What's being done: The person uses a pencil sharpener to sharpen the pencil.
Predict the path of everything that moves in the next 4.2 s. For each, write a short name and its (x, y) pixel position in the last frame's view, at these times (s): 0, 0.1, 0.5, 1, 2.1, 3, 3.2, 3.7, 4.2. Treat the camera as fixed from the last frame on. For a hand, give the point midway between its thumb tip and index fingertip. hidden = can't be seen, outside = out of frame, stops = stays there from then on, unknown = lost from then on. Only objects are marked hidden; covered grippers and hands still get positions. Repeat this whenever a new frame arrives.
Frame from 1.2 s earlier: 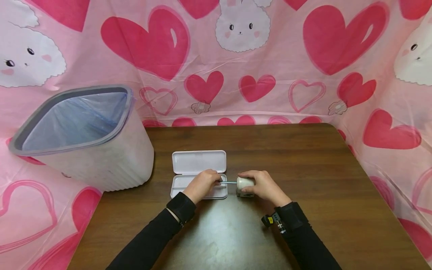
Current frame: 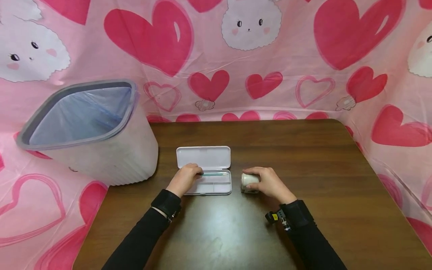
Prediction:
clear plastic shavings drawer: hidden hidden hidden hidden (231, 180) (78, 86) (76, 91) (86, 90) (204, 154)
left hand: (199, 177) (200, 177) (199, 178) (208, 176) (223, 180) (68, 85) (68, 87) (82, 91) (196, 154)

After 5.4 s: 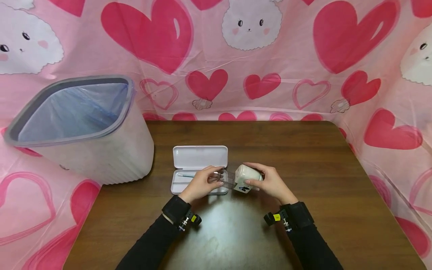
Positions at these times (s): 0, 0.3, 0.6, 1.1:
clear plastic shavings drawer: (223, 178) (227, 183) (231, 184) hidden
left hand: (220, 177) (228, 179) (230, 180) (184, 173)

